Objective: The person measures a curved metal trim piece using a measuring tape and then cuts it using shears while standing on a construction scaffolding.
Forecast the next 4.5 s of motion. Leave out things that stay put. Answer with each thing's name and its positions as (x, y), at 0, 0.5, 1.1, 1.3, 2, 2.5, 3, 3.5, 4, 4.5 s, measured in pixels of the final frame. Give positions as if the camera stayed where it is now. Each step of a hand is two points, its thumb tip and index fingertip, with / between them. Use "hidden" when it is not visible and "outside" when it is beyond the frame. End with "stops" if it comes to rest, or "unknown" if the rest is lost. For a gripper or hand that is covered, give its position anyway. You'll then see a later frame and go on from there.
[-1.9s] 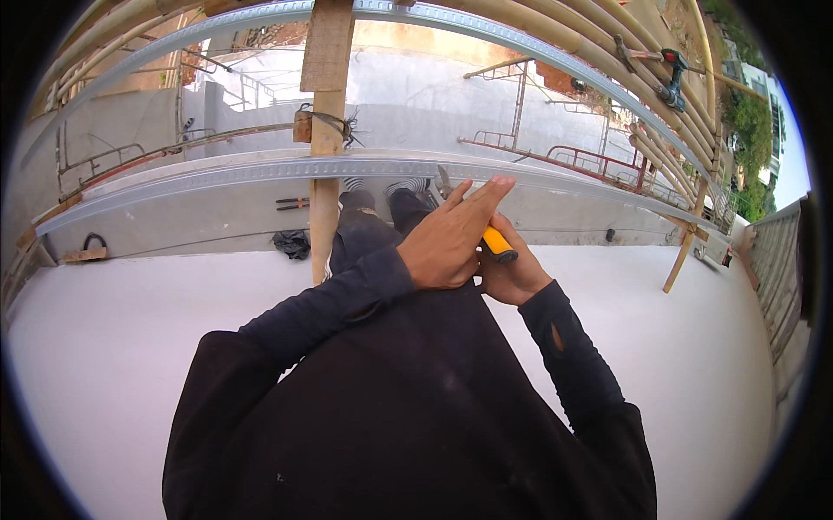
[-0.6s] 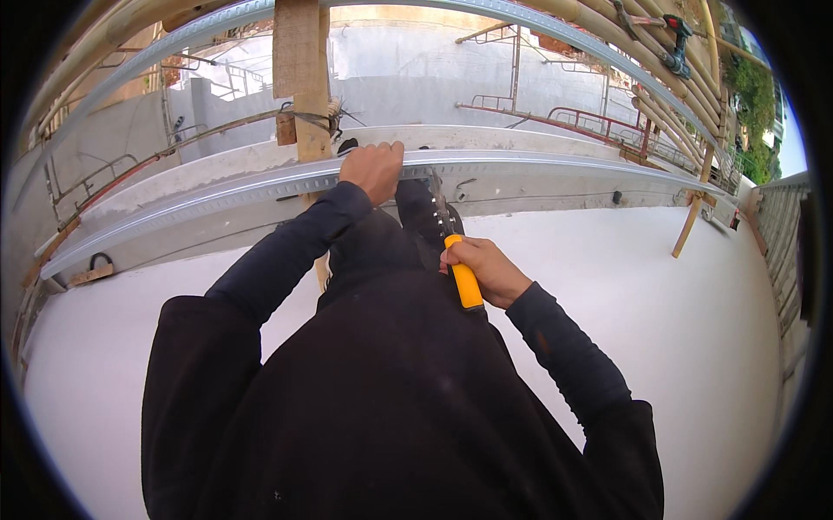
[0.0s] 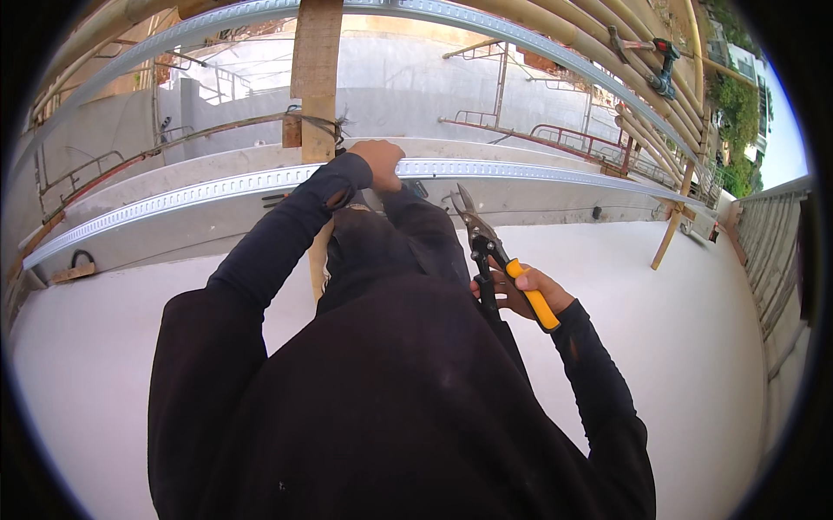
yellow and black tin snips: (496, 256) (520, 249) (512, 169) (490, 173) (474, 169) (465, 173) (463, 169) (474, 184) (475, 173) (484, 202)
long silver metal trim channel: (426, 169) (409, 183) (413, 177) (409, 186) (416, 192) (419, 191) (424, 189) (424, 189) (412, 198) (412, 201)
left hand: (390, 188)/(387, 174) (397, 194)/(383, 173) (381, 162)/(385, 155) (375, 169)/(376, 167) (376, 169)/(378, 169) (376, 166)/(381, 169) (385, 166)/(397, 172) (387, 166)/(395, 170) (393, 182)/(396, 180) (387, 187)/(385, 180)
right hand: (517, 278)/(482, 264) (517, 279)/(501, 246) (548, 197)/(514, 144) (530, 188)/(480, 142) (525, 180)/(460, 142) (511, 181)/(446, 147) (509, 182)/(453, 139) (514, 202)/(473, 158) (514, 169)/(472, 156) (512, 230)/(482, 178)

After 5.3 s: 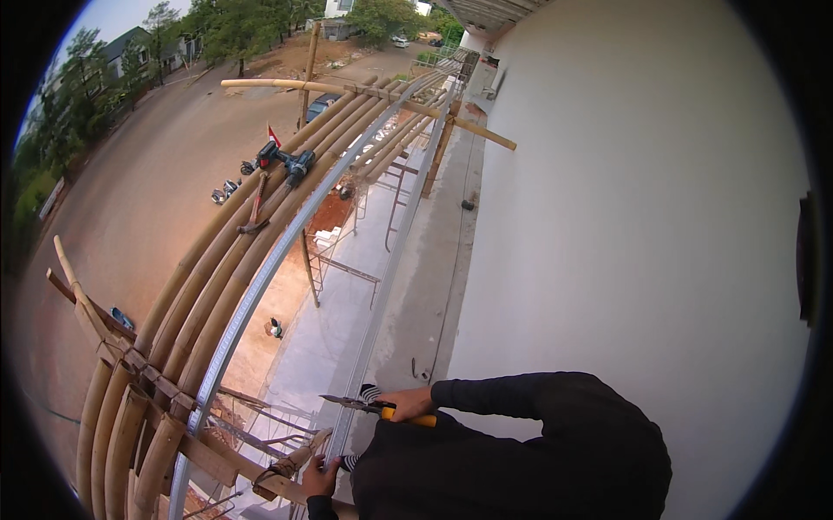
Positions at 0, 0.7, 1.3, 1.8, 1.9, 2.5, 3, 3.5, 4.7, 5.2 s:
yellow and black tin snips: (379, 408) (389, 419) (451, 354) (395, 432) (394, 439) (384, 447) (382, 450) (379, 444) (380, 452) (384, 460)
long silver metal trim channel: (345, 419) (334, 425) (332, 425) (339, 435) stops
right hand: (389, 424)/(372, 409) (401, 437)/(383, 422) (455, 372)/(437, 357) (414, 445)/(388, 435) (411, 453)/(387, 445) (397, 461)/(383, 455) (389, 466)/(385, 454) (380, 464)/(385, 447) (379, 469)/(396, 451) (382, 476)/(398, 460)

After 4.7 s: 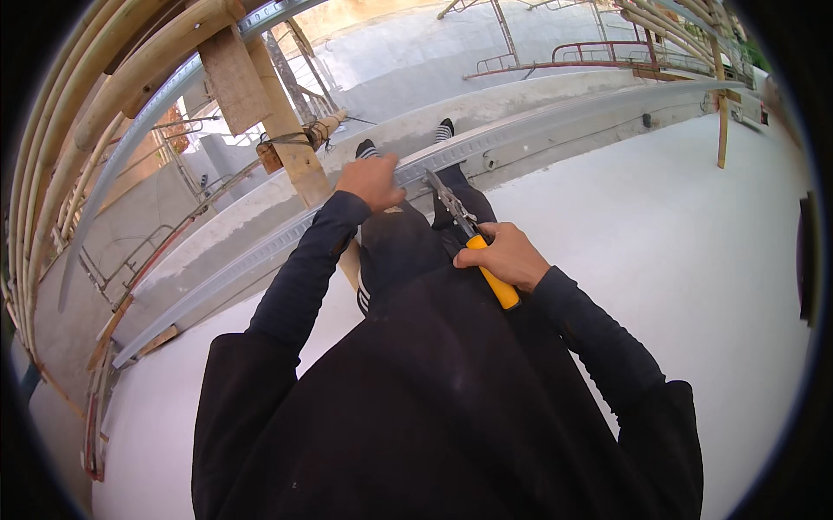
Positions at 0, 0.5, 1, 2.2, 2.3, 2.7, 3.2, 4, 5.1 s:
left hand: (397, 188)/(385, 172) (398, 190)/(387, 174) (396, 186)/(386, 169) (395, 188)/(386, 166) (394, 188)/(386, 167) (393, 183)/(382, 165) (401, 197)/(395, 170) (419, 190)/(406, 174) (416, 176)/(408, 168)
right hand: (460, 258)/(476, 245) (452, 266)/(469, 255) (457, 263)/(470, 247) (441, 269)/(474, 229) (441, 269)/(476, 225) (441, 266)/(470, 220) (450, 268)/(475, 237) (455, 274)/(481, 246) (462, 260)/(460, 226)

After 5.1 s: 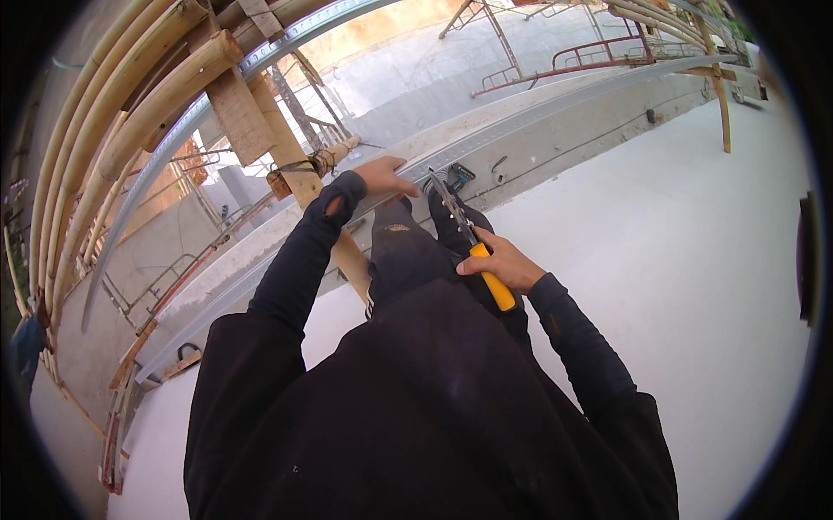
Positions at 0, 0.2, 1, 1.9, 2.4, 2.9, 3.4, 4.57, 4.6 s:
yellow and black tin snips: (471, 239) (471, 235) (470, 226) (471, 234) (458, 241) (447, 239) (448, 245) (457, 244) (458, 242)
left hand: (416, 194)/(410, 186) (415, 194)/(410, 185) (418, 196)/(413, 187) (421, 199)/(409, 183) (418, 199)/(407, 184) (412, 198)/(395, 180) stops
right hand: (461, 268)/(461, 238) (457, 259)/(458, 250) (450, 248)/(469, 244) (477, 237)/(504, 248) (472, 246)/(480, 251) (455, 251)/(459, 257) (449, 242)/(453, 248) (444, 272)/(470, 234) (444, 272)/(470, 233)

